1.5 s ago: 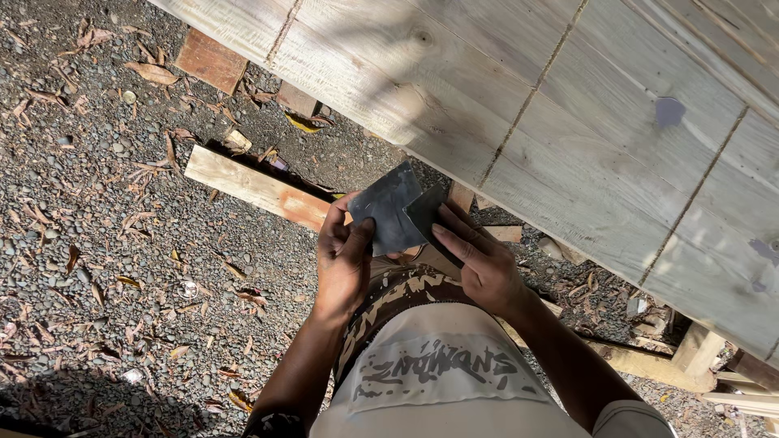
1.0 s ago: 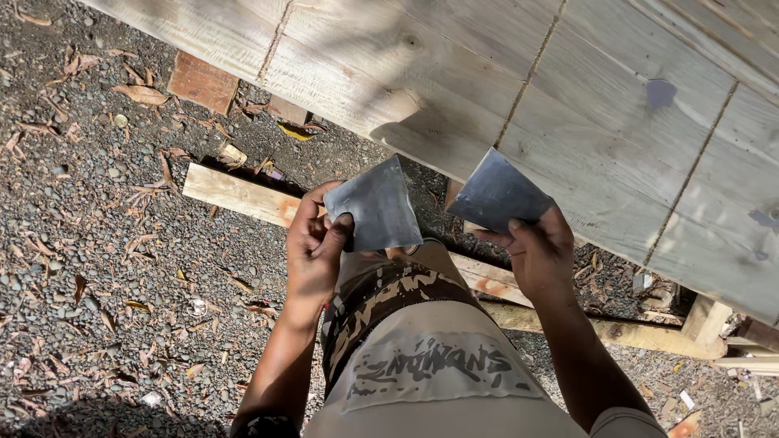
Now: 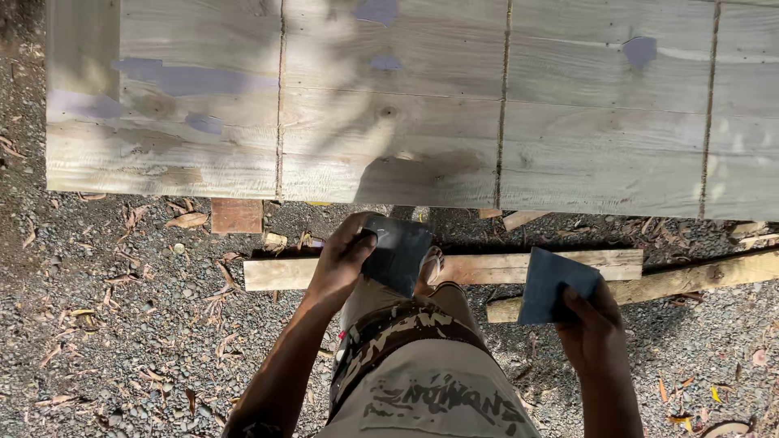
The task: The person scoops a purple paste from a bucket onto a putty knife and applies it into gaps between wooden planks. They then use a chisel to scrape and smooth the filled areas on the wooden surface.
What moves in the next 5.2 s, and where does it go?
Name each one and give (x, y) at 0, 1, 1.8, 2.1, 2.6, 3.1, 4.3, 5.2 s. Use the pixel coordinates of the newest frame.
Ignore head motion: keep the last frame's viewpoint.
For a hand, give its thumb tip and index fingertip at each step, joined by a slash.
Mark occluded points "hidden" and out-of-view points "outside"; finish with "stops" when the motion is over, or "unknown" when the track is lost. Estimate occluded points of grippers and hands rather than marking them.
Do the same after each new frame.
silver metal putty scraper with black grip: (394, 253) (451, 222) (411, 213) (371, 238) (386, 247) (340, 270) (280, 304) outside
dark blue-gray metal putty scraper: (555, 287) (517, 249) (526, 278) (559, 279) (536, 234) (480, 245) (423, 281) (59, 230)
left hand: (372, 240)/(380, 216) (433, 199)/(448, 175) (382, 202)/(394, 175) (346, 229)/(350, 211) (364, 239)/(365, 216) (321, 276)/(321, 258) (265, 306)/(264, 297) outside
right hand: (573, 289)/(574, 269) (526, 243)/(524, 229) (543, 274)/(542, 258) (573, 279)/(570, 266) (550, 237)/(551, 231) (486, 244)/(489, 237) (431, 285)/(434, 276) (71, 238)/(74, 240)

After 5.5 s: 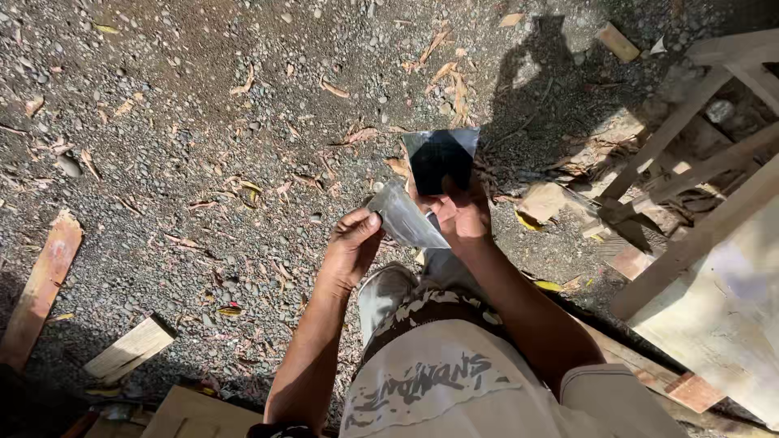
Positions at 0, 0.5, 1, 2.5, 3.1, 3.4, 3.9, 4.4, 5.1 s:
silver metal putty scraper with black grip: (403, 218) outside outside outside outside outside outside outside outside
dark blue-gray metal putty scraper: (439, 159) outside outside outside outside outside outside outside outside
left hand: (376, 218)/(375, 216) outside outside outside outside outside outside outside outside
right hand: (454, 193)/(447, 174) outside outside outside outside outside outside outside outside

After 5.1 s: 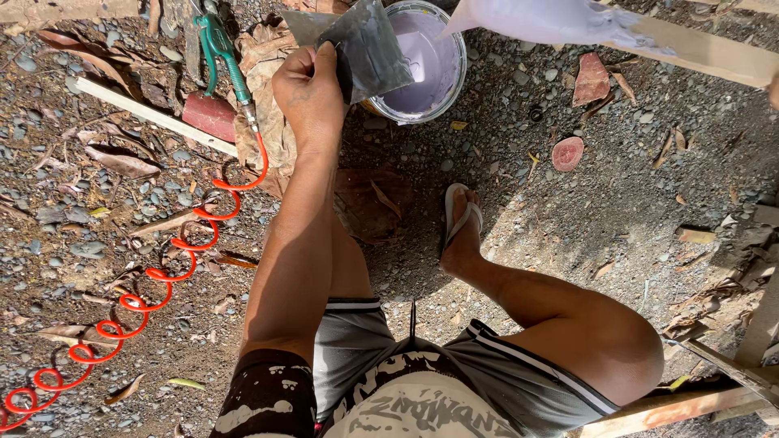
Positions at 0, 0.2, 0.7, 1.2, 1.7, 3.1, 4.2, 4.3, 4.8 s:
silver metal putty scraper with black grip: (366, 52) (370, 58) (369, 77) (389, 95) (404, 100) (395, 99) (370, 85) stops
dark blue-gray metal putty scraper: (309, 27) (316, 35) (311, 41) (346, 45) (366, 50) (352, 54) (320, 50) stops
wooden stirring stick: (645, 35) (559, 63) (502, 69) (503, 89) (518, 98) (507, 124) (575, 113) (571, 114) (507, 108)
left hand: (326, 45)/(326, 85) (323, 53)/(325, 92) (320, 66)/(316, 110) (348, 81)/(350, 107) (365, 79)/(370, 102) (360, 81)/(369, 100) (332, 73)/(340, 98) (331, 71)/(342, 92) (331, 69)/(343, 85)
right hand: (696, 94)/(704, 93) (648, 95)/(656, 92) (577, 89)/(581, 76) (586, 82)/(582, 70) (608, 115)/(591, 95) (582, 140)/(578, 129) (648, 142)/(616, 148) (644, 141)/(615, 146) (573, 122)/(564, 122)

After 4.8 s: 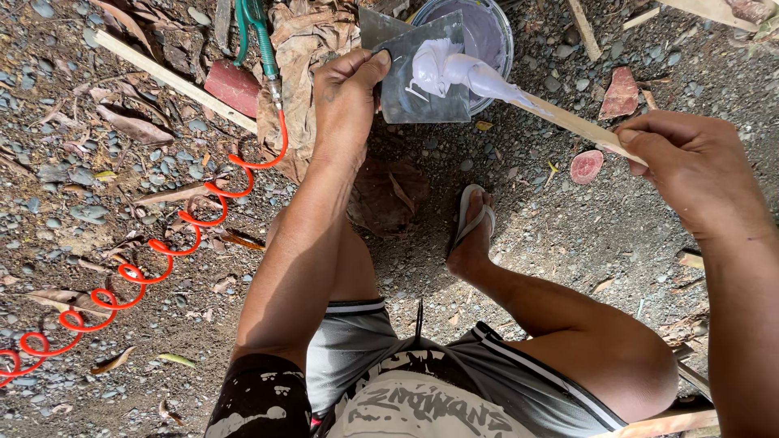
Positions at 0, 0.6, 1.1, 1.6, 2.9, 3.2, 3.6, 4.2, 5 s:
silver metal putty scraper with black grip: (425, 73) (421, 73) (414, 70) (407, 67) (457, 217) (469, 221) (424, 164) (406, 146) (400, 145)
dark blue-gray metal putty scraper: (379, 28) (375, 26) (365, 25) (357, 25) (448, 156) (502, 138) (680, 61) outside outside
wooden stirring stick: (554, 114) (585, 95) (594, 100) (616, 94) (512, 98) stops
left hand: (383, 53)/(394, 71) (384, 54)/(393, 71) (375, 52)/(385, 68) (365, 52)/(375, 65) (416, 199)/(421, 205) (426, 200)/(436, 200) (375, 162)/(380, 163) (363, 151)/(370, 150) (360, 153)/(364, 149)
right hand: (628, 136)/(617, 135) (697, 129)/(688, 128) (686, 124)/(676, 126) (691, 120)/(675, 119) (476, 181)/(440, 183) (511, 148)/(490, 144) (687, 89)/(701, 80) outside outside

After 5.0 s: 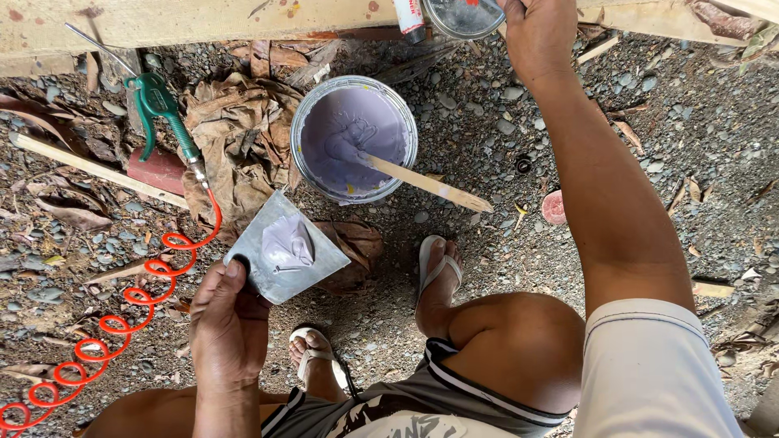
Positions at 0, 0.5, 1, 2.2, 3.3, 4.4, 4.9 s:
silver metal putty scraper with black grip: (282, 249) (279, 252) (321, 214) hidden hidden hidden hidden
dark blue-gray metal putty scraper: (500, 11) (495, 13) (582, 66) hidden hidden hidden hidden
left hand: (231, 268)/(235, 264) (228, 269)/(231, 262) (263, 235)/(276, 236) unknown
right hand: outside outside (664, 42)/(659, 46) unknown

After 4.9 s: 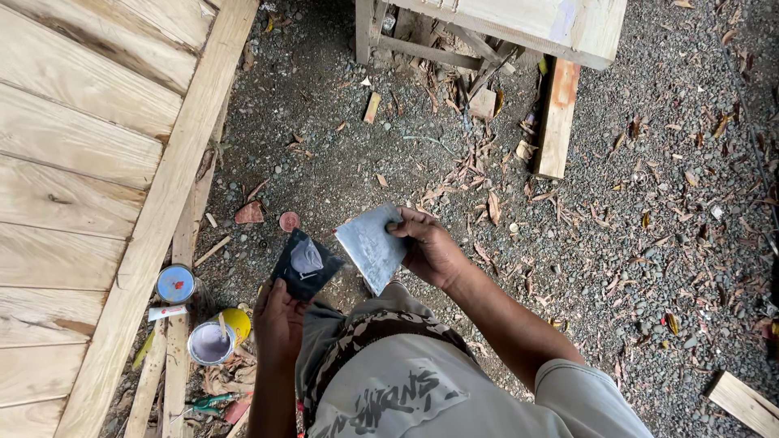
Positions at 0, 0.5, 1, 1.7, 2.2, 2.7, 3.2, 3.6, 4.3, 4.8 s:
silver metal putty scraper with black grip: (304, 265) (308, 179) (334, 45) outside outside outside outside stops
dark blue-gray metal putty scraper: (375, 246) (382, 171) (410, 43) outside outside outside outside outside stops
left hand: (276, 284)/(284, 278) (279, 186)/(287, 183) (307, 45)/(314, 50) outside outside outside outside outside outside outside/(295, 1)
right hand: (391, 235)/(381, 221) (396, 154)/(389, 144) (420, 14)/(417, 17) outside outside outside outside outside outside/(440, 11) (452, 117)/(438, 126)

